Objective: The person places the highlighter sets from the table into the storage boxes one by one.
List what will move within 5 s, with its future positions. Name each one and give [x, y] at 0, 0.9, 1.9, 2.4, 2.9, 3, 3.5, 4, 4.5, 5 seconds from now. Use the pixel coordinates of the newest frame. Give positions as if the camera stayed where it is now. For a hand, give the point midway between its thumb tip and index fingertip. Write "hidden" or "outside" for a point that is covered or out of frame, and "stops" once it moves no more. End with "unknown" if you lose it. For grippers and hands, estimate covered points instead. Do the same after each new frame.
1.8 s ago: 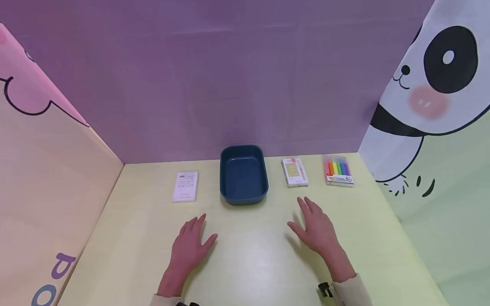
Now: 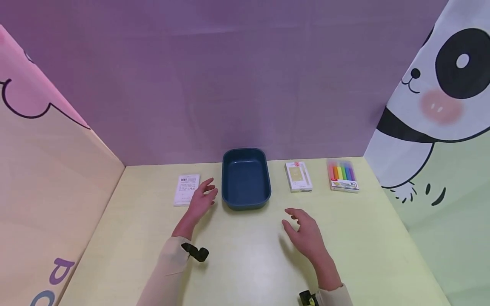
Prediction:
left hand: [209, 182] [217, 174] stops
right hand: [276, 214] [278, 212] [290, 191] [288, 180] [285, 179] [285, 178] [291, 173] stops

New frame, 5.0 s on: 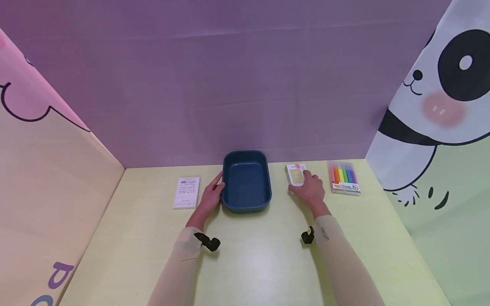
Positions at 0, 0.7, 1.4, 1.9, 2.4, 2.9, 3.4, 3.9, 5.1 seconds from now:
white highlighter box with yellow panel: [297, 176] [296, 169] [290, 157] [280, 152] [268, 151] [258, 155] [250, 157] [245, 161] [246, 186]
right hand: [289, 177] [289, 171] [281, 160] [273, 156] [263, 155] [253, 159] [245, 161] [239, 165] [239, 171]

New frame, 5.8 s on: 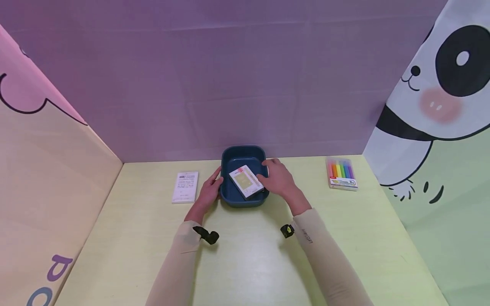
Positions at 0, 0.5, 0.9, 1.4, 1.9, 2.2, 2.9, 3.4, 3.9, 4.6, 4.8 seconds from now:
right hand: [253, 169] [264, 170] [276, 172] [294, 171] [309, 170] [319, 169] [333, 169] [332, 174] [329, 175] [328, 173] [325, 172]

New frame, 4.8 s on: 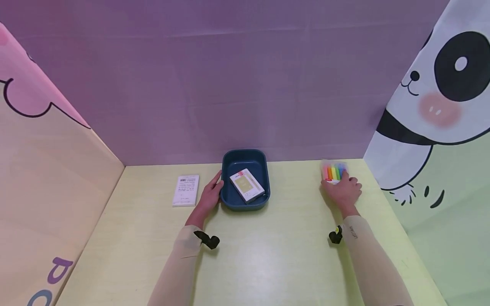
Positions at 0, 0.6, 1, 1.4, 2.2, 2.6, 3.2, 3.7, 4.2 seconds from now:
clear pack of rainbow highlighters: [335, 175] [323, 167] [317, 163] [309, 158] [294, 155] [285, 156] [272, 158] [264, 159] [257, 160]
right hand: [326, 175] [314, 169] [309, 164] [302, 161] [287, 159] [279, 160] [267, 162] [260, 163] [253, 165]

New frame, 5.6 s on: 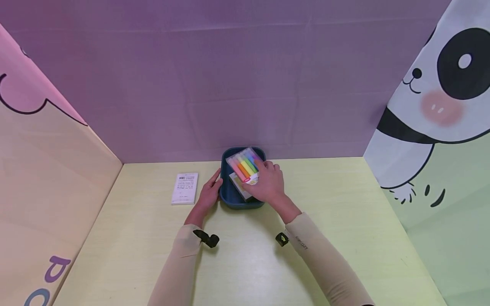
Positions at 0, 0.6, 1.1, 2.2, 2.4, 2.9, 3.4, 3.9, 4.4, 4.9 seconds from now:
clear pack of rainbow highlighters: [245, 167] [244, 171] [244, 172] [243, 174] [242, 181] stops
right hand: [242, 171] [241, 175] [240, 177] [239, 177] [242, 173] [250, 174] [253, 174] [255, 174] stops

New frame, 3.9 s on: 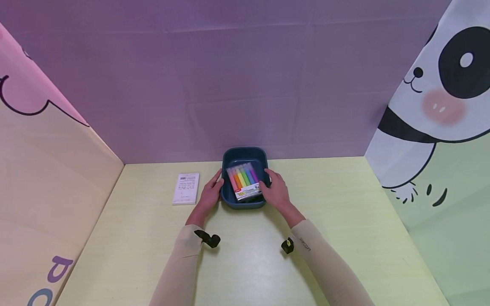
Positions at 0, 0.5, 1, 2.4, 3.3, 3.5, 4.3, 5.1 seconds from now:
left hand: [217, 173] [216, 173] [217, 173] [202, 179] [189, 189] [187, 189] stops

